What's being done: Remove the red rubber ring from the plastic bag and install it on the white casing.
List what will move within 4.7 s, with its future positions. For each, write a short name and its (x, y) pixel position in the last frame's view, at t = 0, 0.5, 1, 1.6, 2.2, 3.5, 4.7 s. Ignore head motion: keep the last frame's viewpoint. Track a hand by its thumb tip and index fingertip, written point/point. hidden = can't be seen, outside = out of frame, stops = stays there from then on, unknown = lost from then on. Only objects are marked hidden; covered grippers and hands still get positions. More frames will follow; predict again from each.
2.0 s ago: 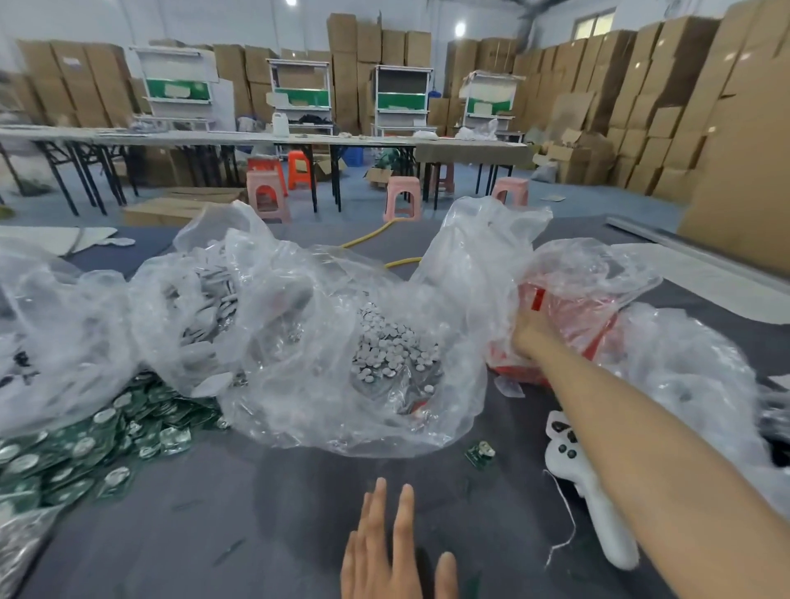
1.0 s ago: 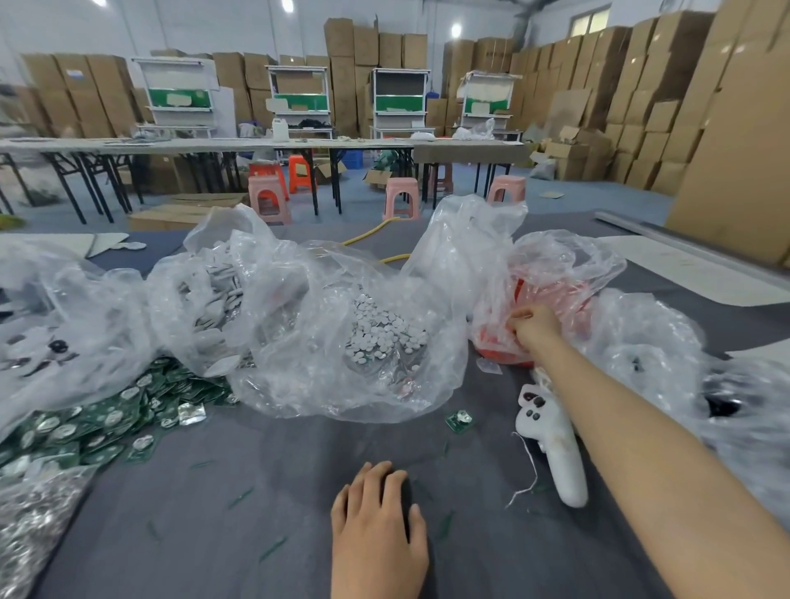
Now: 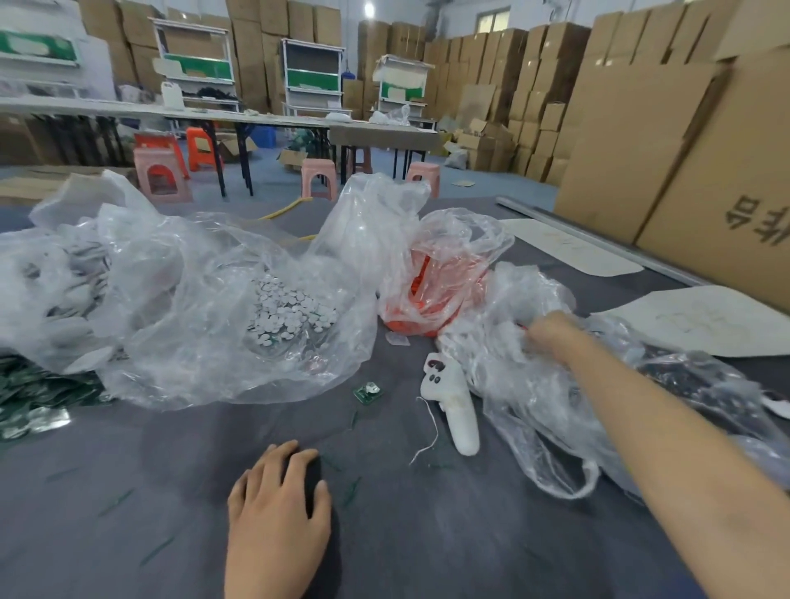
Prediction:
red rubber ring: hidden hidden hidden hidden (290, 413) (319, 395) (316, 440)
white plastic casing: hidden hidden hidden hidden (278, 453) (265, 495) (273, 502)
left hand: (326, 476)/(317, 442) (323, 503)/(319, 472) (323, 501)/(318, 474) (324, 477)/(320, 446) (267, 455)/(282, 448) (253, 462)/(285, 461) (304, 502)/(267, 468)
right hand: (526, 339)/(536, 335) (510, 317)/(507, 324) (501, 338)/(507, 330) (541, 201)/(537, 210) (284, 410)/(268, 409) (311, 394)/(300, 389) (316, 453)/(305, 425)

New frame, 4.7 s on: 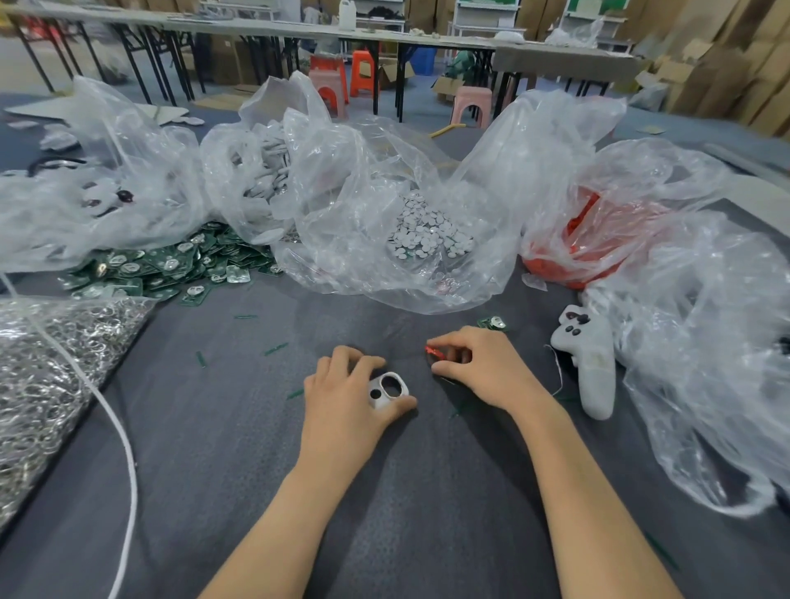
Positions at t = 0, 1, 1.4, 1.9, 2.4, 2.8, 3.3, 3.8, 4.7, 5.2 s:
red rubber ring: (432, 352) (407, 371) (405, 368) (404, 367) (400, 367) (386, 363) (378, 343) (396, 346) (385, 344) (385, 343)
white plastic casing: (386, 390) (389, 372) (388, 373) (387, 372) (384, 373) (372, 368) (375, 362) stops
left hand: (413, 399)/(386, 361) (409, 389)/(400, 353) (397, 384)/(402, 353) (396, 383)/(400, 351) (397, 382)/(398, 344) (393, 380)/(389, 344) (374, 354)/(383, 331) (380, 355)/(387, 330) (373, 348)/(383, 329) (374, 350)/(383, 329)
right hand: (430, 363)/(424, 336) (400, 392)/(403, 367) (399, 382)/(402, 359) (395, 382)/(401, 362) (393, 382)/(399, 365) (384, 366)/(379, 347) (385, 352)/(374, 328) (401, 334)/(397, 332) (387, 346)/(381, 326) (388, 350)/(378, 327)

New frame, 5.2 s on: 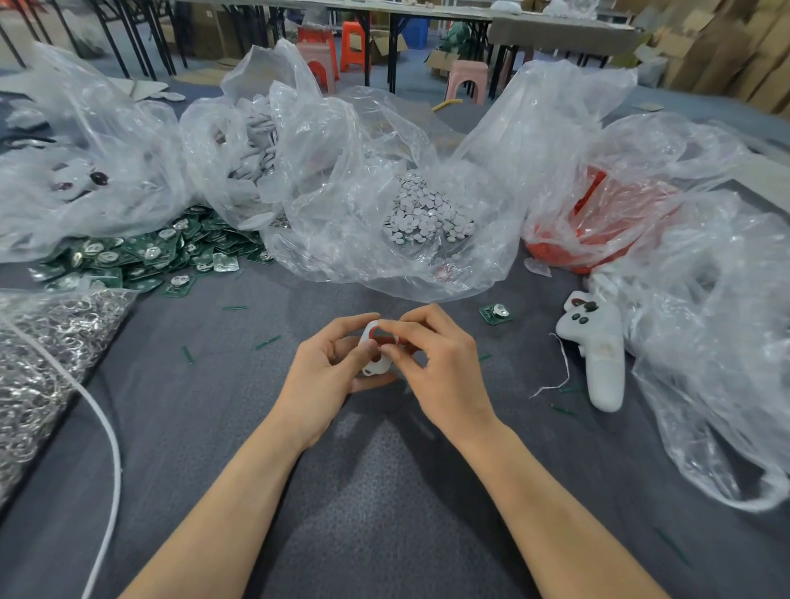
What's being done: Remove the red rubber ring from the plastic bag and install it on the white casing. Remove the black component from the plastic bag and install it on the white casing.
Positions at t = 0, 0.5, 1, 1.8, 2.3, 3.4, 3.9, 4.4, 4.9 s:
red rubber ring: (384, 337) (383, 336) (383, 335) (378, 335) (383, 340) (464, 367) (462, 366) (462, 367) (432, 347)
white plastic casing: (374, 350) (373, 352) (370, 351) (374, 349) (380, 352) (466, 378) (461, 377) (461, 377) (425, 356)
black oval component: hidden hidden hidden hidden hidden hidden hidden outside (492, 289)
left hand: (373, 343)/(382, 321) (372, 341)/(380, 324) (365, 335)/(374, 320) (379, 347)/(381, 320) (393, 353)/(389, 328) (475, 355)/(485, 358) (466, 354)/(476, 357) (469, 353)/(478, 358) (427, 335)/(431, 330)
right hand: (387, 344)/(377, 320) (385, 345)/(378, 320) (371, 342)/(367, 321) (385, 340)/(378, 323) (391, 334)/(384, 316) outside (770, 380)/(779, 359) outside (494, 292)/(496, 274)

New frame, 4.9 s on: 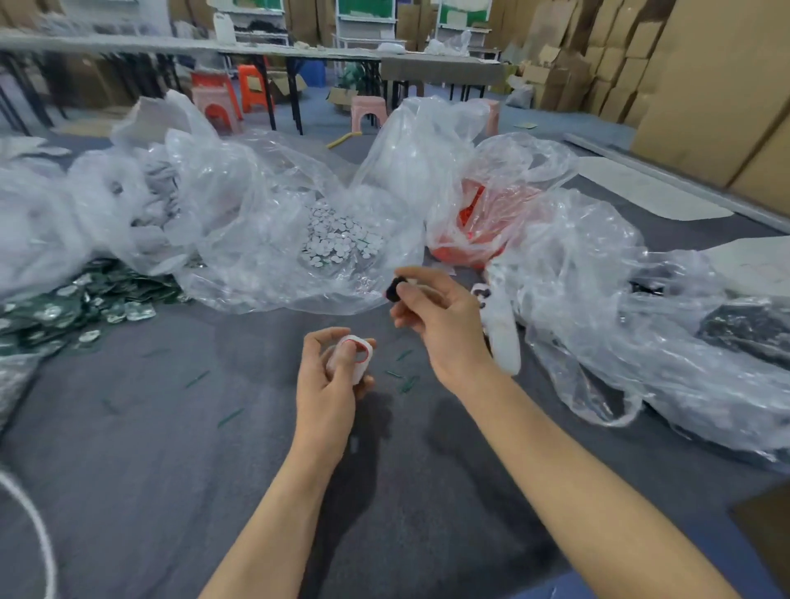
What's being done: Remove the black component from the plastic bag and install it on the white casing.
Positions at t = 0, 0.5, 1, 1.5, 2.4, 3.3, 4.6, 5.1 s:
red rubber ring: (355, 350) (332, 334) (341, 341) (339, 348) (324, 351) (343, 344) hidden (361, 340)
white plastic casing: (351, 358) (321, 337) (335, 349) (334, 355) (322, 359) (339, 356) (343, 366) (360, 350)
black oval component: (396, 289) (368, 322) (377, 313) (408, 318) (395, 315) (349, 346) hidden (361, 340)
left hand: (349, 340)/(351, 334) (340, 330)/(335, 318) (346, 349)/(331, 338) (348, 353)/(344, 334) (330, 348)/(328, 321) (348, 357)/(352, 332) (345, 369)/(350, 352) (350, 351)/(352, 325)
right hand: (400, 291)/(396, 276) (370, 334)/(375, 321) (378, 326)/(380, 314) (388, 328)/(372, 301) (383, 319)/(386, 317) (354, 350)/(356, 344) (355, 348)/(358, 350) (374, 338)/(367, 326)

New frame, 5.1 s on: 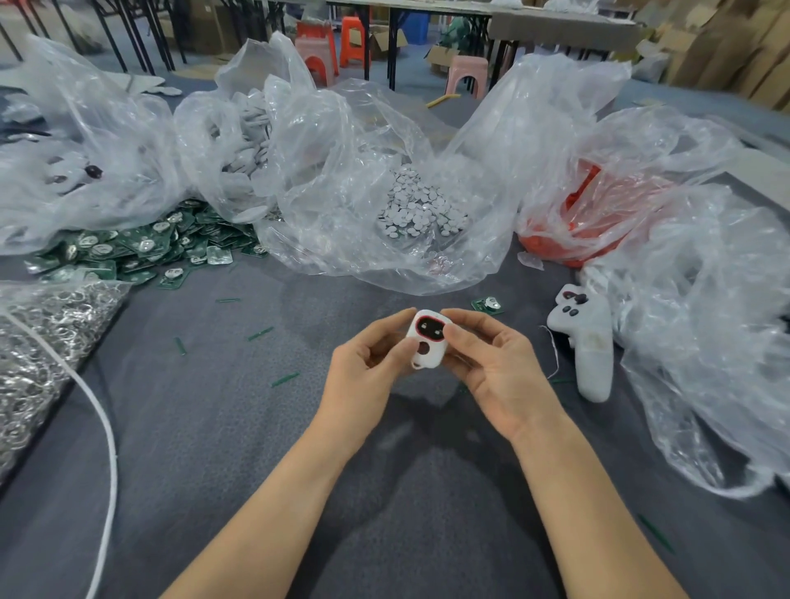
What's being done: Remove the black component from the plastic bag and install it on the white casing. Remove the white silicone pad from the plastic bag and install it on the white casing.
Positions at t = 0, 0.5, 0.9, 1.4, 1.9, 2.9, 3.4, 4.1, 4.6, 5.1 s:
white plastic casing: (427, 340) (418, 325) (407, 341) (384, 324) (383, 320) (402, 338) stops
black oval component: (430, 329) (408, 329) (393, 329) (375, 329) (373, 324) (392, 343) stops
small white button: hidden hidden hidden hidden (445, 240) (438, 315) (429, 322) (406, 336) stops
left hand: (416, 339)/(423, 311) (410, 350)/(418, 340) (397, 341)/(410, 324) (374, 331)/(388, 305) (375, 328)/(387, 301) (388, 344)/(413, 319) (387, 343)/(410, 319) (387, 342)/(406, 325) (391, 349)/(411, 327) (394, 345)/(416, 319)
right hand: (445, 330)/(439, 314) (426, 329)/(423, 316) (398, 366)/(404, 318) (456, 204)/(440, 203) (445, 241)/(444, 244) (438, 319)/(437, 309) (427, 324)/(431, 317) (407, 334)/(422, 320) (408, 342)/(416, 326) (409, 341)/(408, 320)

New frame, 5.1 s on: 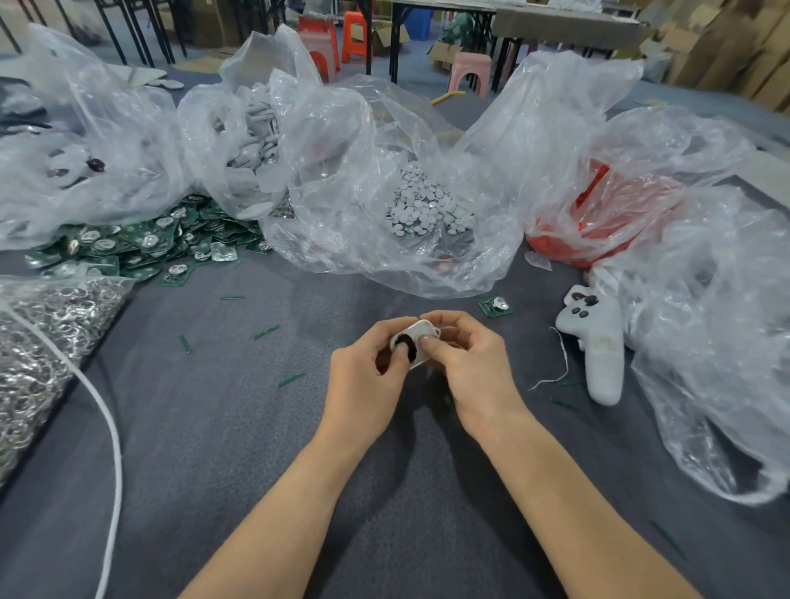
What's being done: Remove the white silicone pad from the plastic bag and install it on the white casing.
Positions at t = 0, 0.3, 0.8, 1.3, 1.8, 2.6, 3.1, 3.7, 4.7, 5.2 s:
translucent white silicone pad: (538, 261) (538, 261) (538, 261) (538, 261) (506, 270) (441, 288) (416, 317) (424, 332) (430, 335) (422, 346)
left hand: (403, 346)/(426, 319) (405, 349)/(410, 330) (401, 346)/(405, 338) (405, 343)/(400, 331) (524, 283)/(526, 281) (405, 285)/(429, 287) (403, 326)/(408, 305) (408, 331)/(416, 323) (415, 365)/(415, 300) (415, 366)/(420, 320)
right hand: (418, 341)/(418, 321) (419, 345)/(418, 329) (420, 341)/(420, 338) (428, 337)/(440, 329) (490, 317)/(482, 307) (485, 274)/(458, 288) (430, 320)/(430, 311) (438, 305)/(421, 321) (438, 334)/(449, 334) (431, 342)/(439, 340)

